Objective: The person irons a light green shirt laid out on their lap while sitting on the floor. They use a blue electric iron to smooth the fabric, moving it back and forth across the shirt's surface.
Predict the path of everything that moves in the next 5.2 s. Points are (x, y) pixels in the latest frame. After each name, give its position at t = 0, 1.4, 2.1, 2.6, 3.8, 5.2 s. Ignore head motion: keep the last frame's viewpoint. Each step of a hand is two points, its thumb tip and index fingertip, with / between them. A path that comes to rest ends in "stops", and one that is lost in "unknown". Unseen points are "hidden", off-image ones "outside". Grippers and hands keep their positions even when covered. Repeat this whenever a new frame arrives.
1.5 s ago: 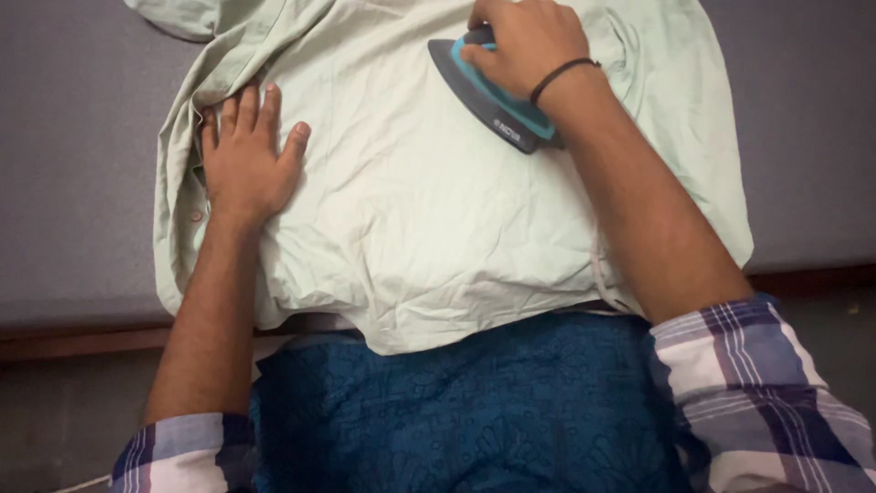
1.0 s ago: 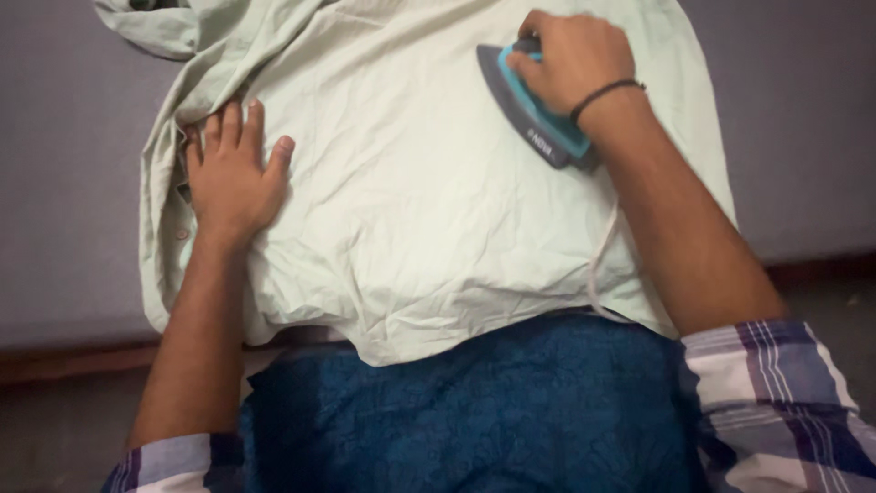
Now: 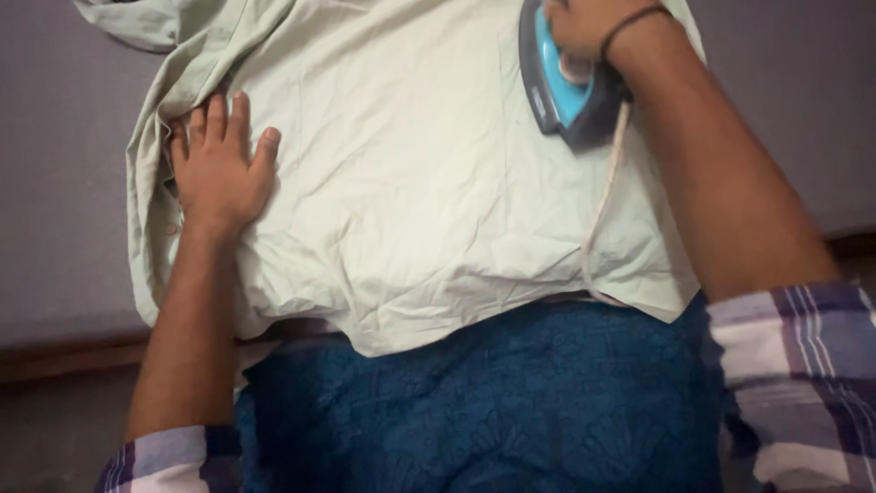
blue electric iron: (571, 71) (551, 148) (543, 102) (509, 113) (434, 137) (512, 216)
left hand: (274, 136)/(237, 93) (272, 140)/(235, 98) (273, 141)/(236, 99) (273, 142)/(236, 101) (260, 144)/(228, 101) (255, 141)/(220, 97)
right hand: (549, 27)/(563, 23) (525, 99)/(546, 76) (518, 53)/(532, 27) (473, 71)/(481, 38) (388, 112)/(401, 75) (473, 203)/(487, 184)

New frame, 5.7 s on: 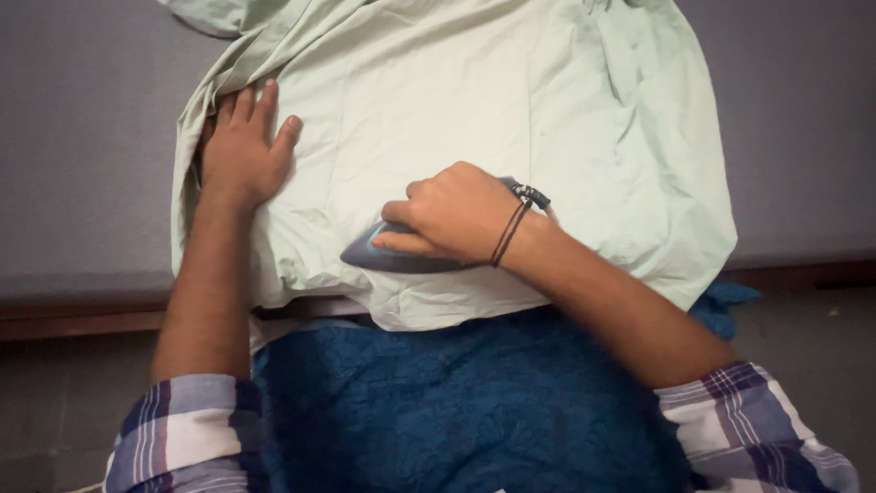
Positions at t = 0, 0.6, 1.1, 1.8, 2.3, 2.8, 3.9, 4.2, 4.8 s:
blue electric iron: (427, 241) (472, 223) (439, 217) (358, 175) (393, 193) (367, 68) (409, 74) (426, 130) (405, 57)
left hand: (296, 123)/(269, 80) (299, 120)/(269, 77) (292, 113)/(270, 76) (263, 100)/(257, 79) (271, 113)/(249, 88) (265, 103)/(222, 67) (358, 210)/(330, 149) (358, 226)/(332, 165) (294, 107)/(270, 63)
right hand: (384, 243)/(412, 221) (427, 217)/(452, 199) (389, 212)/(419, 193) (304, 170)/(328, 143) (362, 189)/(385, 155) (326, 51)/(342, 22) (364, 42)/(392, 21) (390, 96)/(420, 84) (368, 2)/outside

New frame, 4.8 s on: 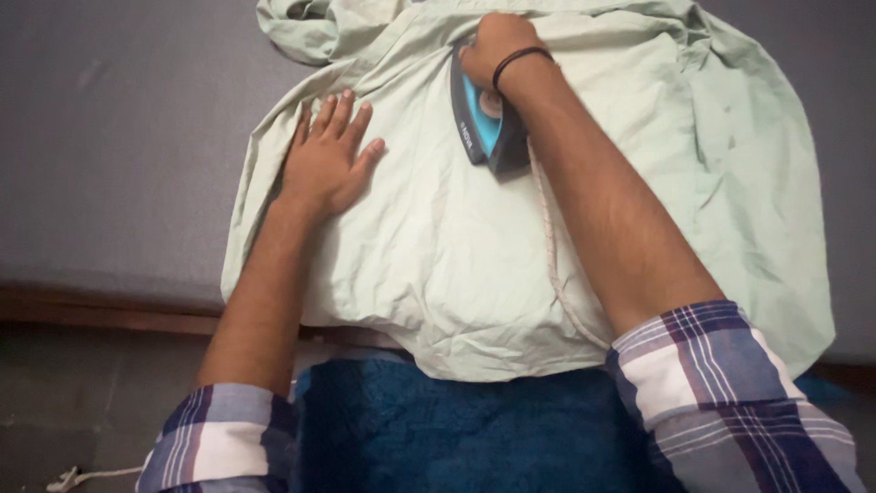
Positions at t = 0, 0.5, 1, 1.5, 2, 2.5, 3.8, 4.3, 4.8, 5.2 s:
blue electric iron: (489, 105) (489, 174) (464, 144) (467, 208) (460, 157) (470, 228) (452, 173) (494, 214) (504, 140) (635, 247)
left hand: (381, 145)/(366, 103) (393, 140)/(380, 95) (406, 139)/(399, 99) (405, 136)/(406, 100) (403, 134)/(398, 93) stops
right hand: (462, 55)/(488, 49) (477, 143)/(485, 139) (451, 85)/(463, 82) (453, 148)/(459, 150) (442, 102)/(452, 102) (451, 175)/(455, 166) (426, 127)/(438, 120) (475, 167)/(485, 159) (492, 92)/(497, 84) (605, 215)/(609, 179)

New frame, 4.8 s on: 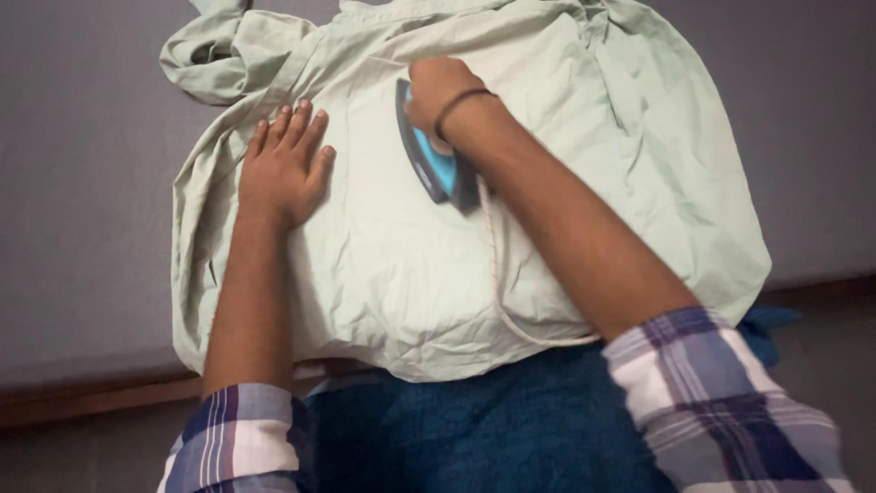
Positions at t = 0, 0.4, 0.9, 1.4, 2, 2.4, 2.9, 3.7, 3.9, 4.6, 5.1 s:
blue electric iron: (438, 142) (569, 224) (556, 146) (627, 204) (647, 125) (688, 179) (708, 126) (680, 121) (680, 143) (652, 147) (663, 199)
right hand: (418, 100)/(422, 91) (538, 199)/(537, 166) (532, 111)/(541, 82) (601, 167)/(614, 135) (625, 88)/(646, 59) (666, 137)/(691, 107) (687, 85)/(715, 61) (660, 76)/(682, 50) (661, 101)/(683, 77) (630, 107)/(643, 76) (636, 172)/(645, 133)

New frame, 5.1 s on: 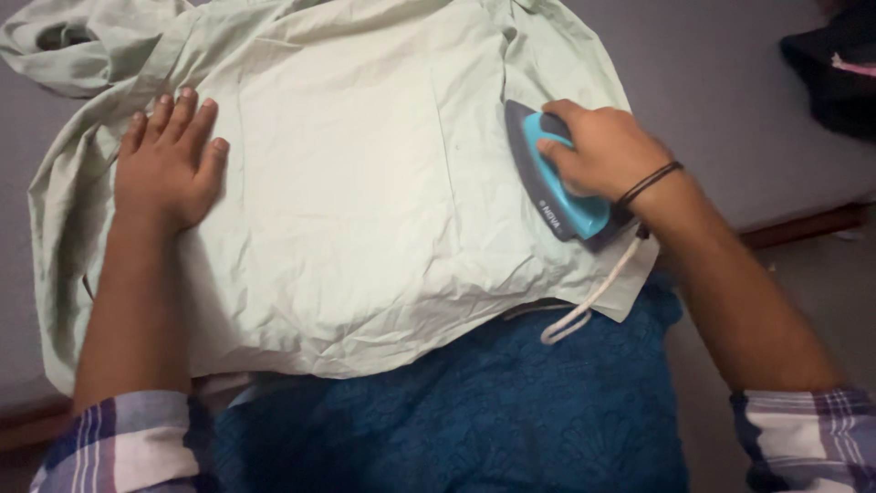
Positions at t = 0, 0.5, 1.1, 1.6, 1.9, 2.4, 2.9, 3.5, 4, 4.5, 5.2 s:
blue electric iron: (565, 174) (502, 143) (534, 164) (534, 126) (522, 176) (490, 100) (500, 156) (467, 78) (496, 143) (490, 76) (475, 102)
right hand: (540, 149)/(545, 112) (480, 105)/(486, 75) (512, 129)/(518, 98) (510, 92)/(518, 59) (498, 146)/(499, 112) (463, 67)/(474, 39) (474, 127)/(475, 91) (437, 42)/(458, 31) (470, 102)/(481, 77) (466, 38)/(488, 27) (445, 68)/(454, 38)

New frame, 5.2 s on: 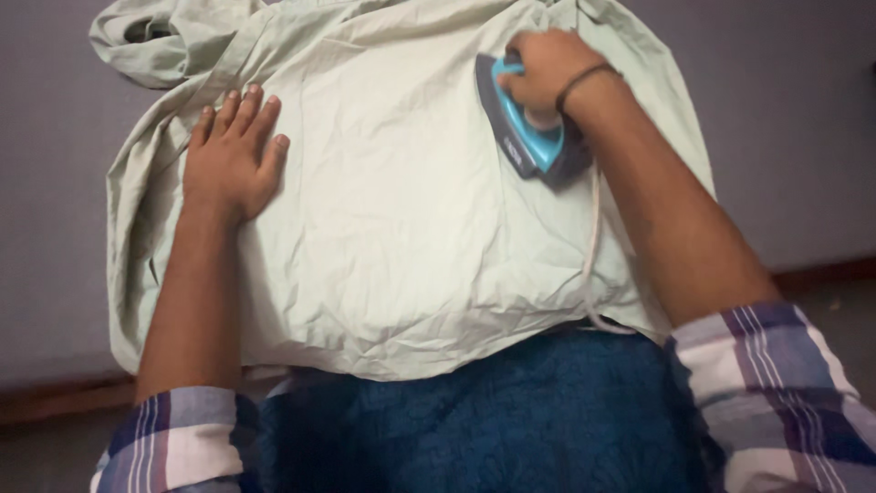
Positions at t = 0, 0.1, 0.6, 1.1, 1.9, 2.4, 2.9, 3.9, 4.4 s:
blue electric iron: (530, 116) (524, 99) (545, 170) (542, 138) (578, 192) (565, 177) (577, 193) (653, 126) (573, 147)
light green shirt: (408, 181) (408, 181) (408, 181) (408, 181) (408, 181) (462, 194) (474, 200) (445, 192) (432, 186)
left hand: (281, 141)/(272, 99) (281, 141)/(273, 99) (280, 144)/(272, 102) (284, 144)/(276, 101) (501, 308)/(532, 275) (503, 330)/(512, 308) (544, 363)/(545, 338) (704, 277)/(707, 223) (464, 165)/(448, 128)
right hand: (503, 81)/(514, 52) (495, 61)/(507, 31) (518, 137)/(521, 104) (520, 102)/(530, 81) (557, 155)/(568, 133) (548, 141)/(565, 128) (560, 154)/(574, 135) (630, 74)/(641, 44) (547, 103)/(557, 74)

